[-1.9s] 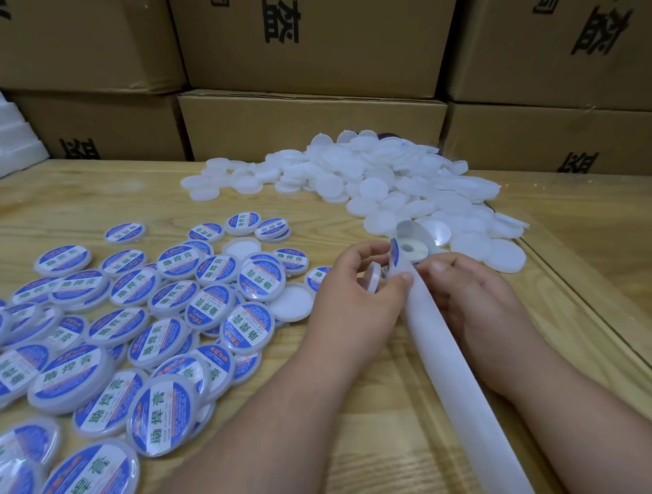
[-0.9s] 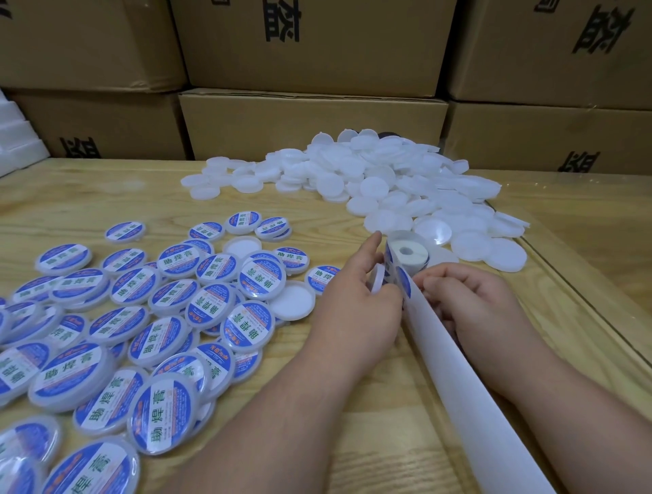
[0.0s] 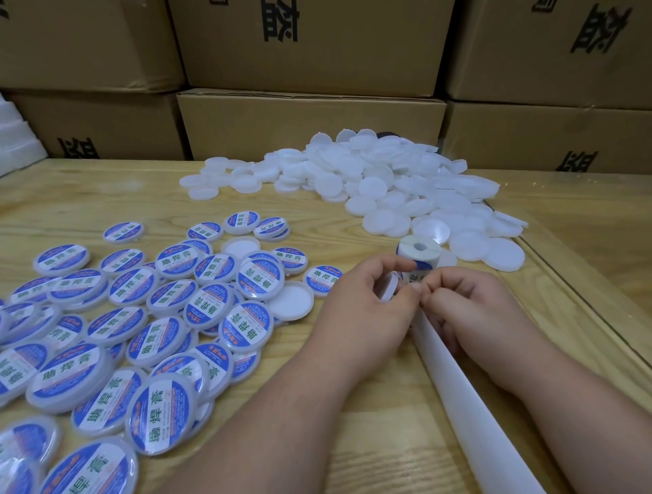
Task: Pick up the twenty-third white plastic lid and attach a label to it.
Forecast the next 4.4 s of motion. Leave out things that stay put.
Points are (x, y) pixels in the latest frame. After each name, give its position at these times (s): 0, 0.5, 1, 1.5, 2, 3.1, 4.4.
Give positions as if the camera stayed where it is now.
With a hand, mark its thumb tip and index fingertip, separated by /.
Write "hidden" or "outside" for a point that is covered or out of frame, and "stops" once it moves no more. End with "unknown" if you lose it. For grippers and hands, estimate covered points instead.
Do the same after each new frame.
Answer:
round blue and white label: hidden hidden hidden hidden hidden (410, 277) (424, 272)
left hand: (418, 284)/(418, 267) (419, 284)/(421, 268) (408, 283)/(420, 268) (431, 288)/(432, 265) (427, 285)/(426, 262) (424, 286)/(420, 264) (405, 271)/(411, 258)
right hand: (423, 298)/(425, 314) (418, 310)/(422, 328) (416, 314)/(418, 329) (423, 299)/(426, 316) (410, 294)/(424, 310) (423, 295)/(425, 276) (442, 280)/(457, 267)

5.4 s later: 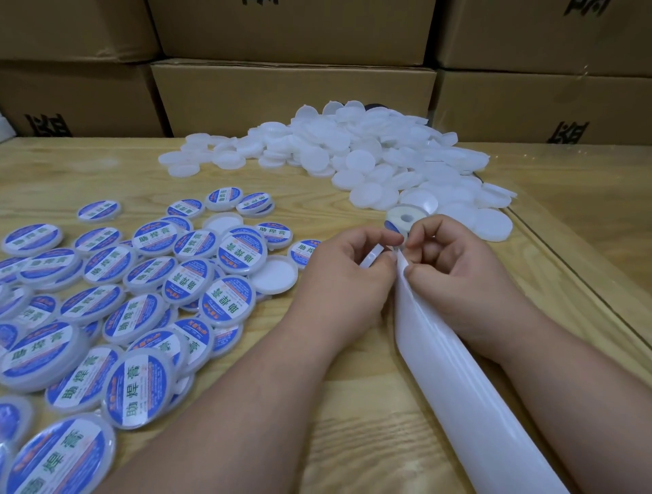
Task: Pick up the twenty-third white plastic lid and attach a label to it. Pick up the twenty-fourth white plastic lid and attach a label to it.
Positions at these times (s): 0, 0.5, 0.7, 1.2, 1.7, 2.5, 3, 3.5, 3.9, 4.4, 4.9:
white plastic lid: (372, 257) (326, 236) (338, 239) (351, 243) (356, 240) (365, 248) (325, 233) (295, 212) (287, 203) (328, 186) (328, 186)
white plastic lid: (434, 226) (434, 226) (434, 226) (434, 226) (434, 226) (434, 226) (434, 226) (434, 226) (440, 244) (456, 208) (374, 220)
round blue and white label: (392, 251) (372, 228) (385, 235) (393, 233) (408, 223) (368, 250) (324, 232) (295, 211) (309, 200) (328, 185) (328, 185)
left hand: (388, 251)/(403, 241) (347, 245)/(370, 227) (359, 247)/(382, 232) (368, 239)/(391, 231) (336, 207)/(371, 210) (359, 243)/(391, 227) (356, 211)/(340, 202) (297, 195)/(310, 211) (300, 205)/(319, 195) (347, 208)/(371, 213) (369, 223)/(375, 226)
right hand: (409, 270)/(407, 255) (425, 269)/(415, 257) (406, 249)/(411, 224) (416, 241)/(417, 242) (425, 238)/(422, 247) (389, 255)/(390, 283) (407, 249)/(385, 247) (447, 251)/(433, 217) (436, 258)/(427, 237) (445, 224)/(468, 200) (394, 249)/(405, 220)

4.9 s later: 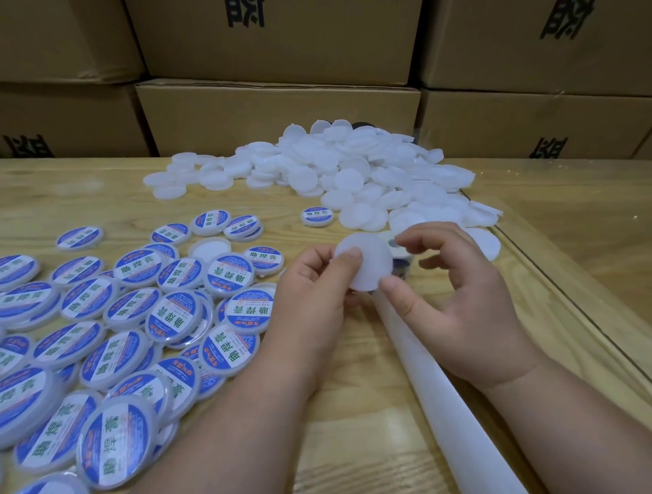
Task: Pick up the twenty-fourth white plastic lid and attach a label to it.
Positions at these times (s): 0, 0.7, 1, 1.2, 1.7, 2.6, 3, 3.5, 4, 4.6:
white plastic lid: (363, 261) (331, 273) (325, 269) (332, 271) (342, 277) (351, 281) stops
label roll with trailing backing strip: (398, 257) (393, 254) (392, 251) (397, 246) (402, 247) (401, 247) (401, 245) (401, 243) (401, 242) (401, 247)
left hand: (359, 252)/(364, 257) (350, 269)/(339, 253) (351, 280)/(364, 252) (360, 283)/(373, 256) (383, 275)/(378, 267) (400, 280)/(388, 263) (391, 284)/(388, 265) (381, 287)/(389, 267) (387, 283)/(387, 261) (393, 285)/(390, 265)
right hand: (384, 280)/(394, 248) (375, 307)/(394, 321) (389, 306)/(405, 324) (396, 309)/(410, 326) (384, 288)/(382, 300) (398, 302)/(381, 297) (403, 299)/(392, 279) (398, 296)/(389, 271) (387, 300)/(379, 262) (391, 291)/(383, 298)

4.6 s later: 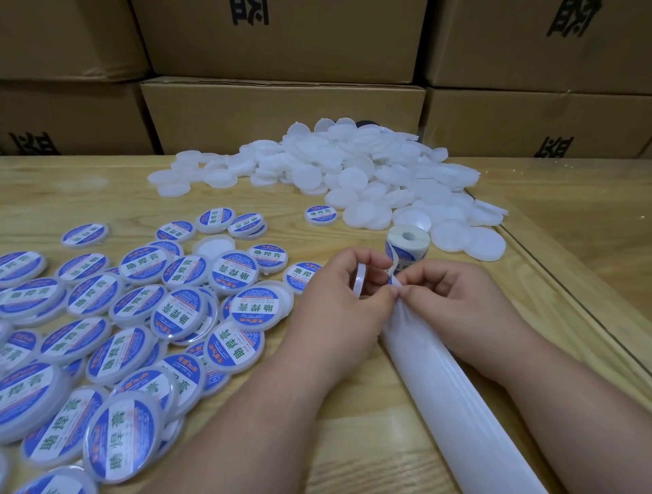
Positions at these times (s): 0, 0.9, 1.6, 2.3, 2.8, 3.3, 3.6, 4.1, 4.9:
white plastic lid: (360, 280) (314, 265) (331, 266) (330, 265) (350, 282) (346, 271) (350, 273) (363, 275) (356, 274)
round blue and white label: (392, 273) (363, 255) (384, 265) (379, 263) (407, 232) (387, 260) (370, 272) (366, 275) (361, 274)
left hand: (398, 283)/(395, 263) (342, 268)/(358, 249) (359, 272)/(377, 262) (362, 262)/(378, 257) (347, 257)/(378, 255) (324, 255)/(352, 237) (336, 258)/(361, 240) (354, 249)/(371, 240) (358, 242)/(367, 238)
right hand: (396, 290)/(388, 296) (417, 284)/(410, 276) (391, 275)/(399, 270) (397, 271)/(402, 269) (438, 247)/(425, 257) (444, 263)/(401, 274) (438, 267)/(385, 285) (435, 270)/(381, 289) (436, 269)/(376, 291)

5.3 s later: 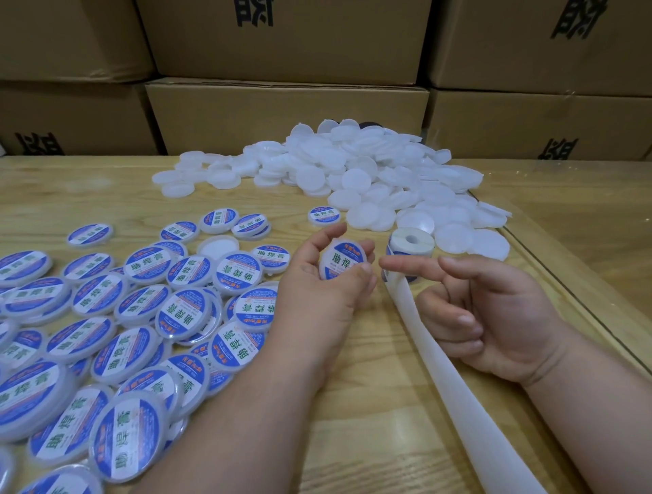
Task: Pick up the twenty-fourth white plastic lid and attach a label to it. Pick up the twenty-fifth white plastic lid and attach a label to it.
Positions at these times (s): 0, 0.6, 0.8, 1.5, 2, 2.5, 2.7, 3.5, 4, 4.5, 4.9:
white plastic lid: (324, 215) (324, 215) (317, 219) (291, 235) (248, 245) (246, 237) stops
white plastic lid: (343, 261) (341, 245) (274, 209) (224, 285) stops
white plastic lid: hidden hidden hidden hidden hidden hidden hidden (332, 242) (332, 242) (347, 245) (360, 246)
label roll with trailing backing strip: (412, 249) (412, 249) (412, 249) (400, 245) (397, 249) (397, 241) (395, 242) (409, 246) (420, 252) (427, 267) (418, 257)
round blue and white label: (324, 214) (324, 214) (317, 218) (291, 234) (248, 244) (246, 236) stops
round blue and white label: (343, 260) (341, 245) (274, 209) (224, 284) stops
left hand: (371, 264)/(352, 228) (373, 247)/(373, 240) (374, 251)/(374, 238) (372, 275)/(390, 253) (367, 293)/(405, 275) (366, 292)/(400, 265) (361, 279)/(376, 246) (363, 280)/(366, 233) (372, 288)/(364, 231) (355, 250)/(325, 215) (377, 251)/(352, 237)
right hand: (451, 268)/(381, 270) (339, 233)/(342, 230) (264, 191)/(262, 200) (331, 171)/(309, 175) (291, 215)/(268, 220) (344, 238)/(370, 187) (350, 235)/(362, 203) (397, 263)/(432, 285) (402, 296)/(426, 314) (400, 331)/(433, 368) (423, 263)/(412, 295)

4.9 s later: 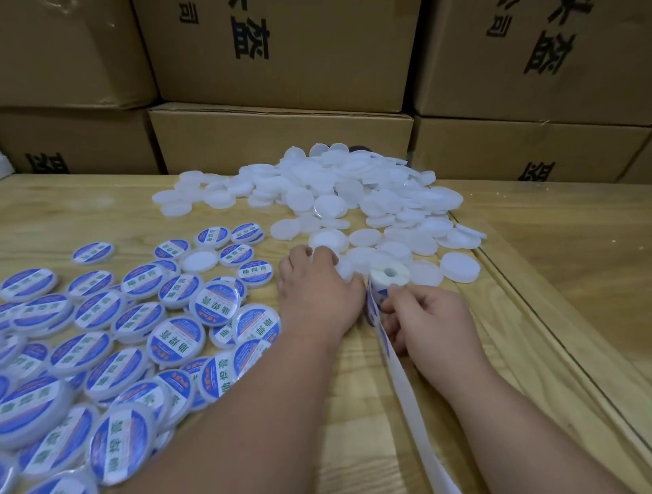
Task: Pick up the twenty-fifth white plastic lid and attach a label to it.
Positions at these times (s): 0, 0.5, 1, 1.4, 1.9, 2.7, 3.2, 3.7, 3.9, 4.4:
white plastic lid: (341, 268) (327, 274) (343, 316) (361, 315) (353, 306) (307, 297) (323, 299) (317, 294) (320, 290) (329, 291)
label roll with trailing backing strip: (388, 281) (389, 285) (389, 285) (388, 281) (386, 278) (383, 278) (381, 288) (379, 299) stops
round blue and white label: hidden hidden hidden (378, 301) (374, 301) (341, 294) (369, 296) (383, 268) (385, 268) (381, 276)
left hand: (356, 272)/(334, 259) (361, 276)/(342, 276) (357, 301)/(357, 309) (385, 301)/(386, 296) (379, 297)/(376, 291) (327, 291)/(340, 271) (345, 301)/(365, 290) (332, 292)/(323, 283) (335, 278)/(341, 267) (324, 279)/(332, 258)
right hand: (393, 286)/(383, 316) (381, 323)/(397, 342) (386, 320)/(381, 330) (384, 312)/(379, 319) (382, 314)/(376, 309) (404, 320)/(389, 306) (380, 294)/(379, 280) (402, 278)/(404, 284) (402, 279)/(405, 284) (394, 281)/(416, 302)

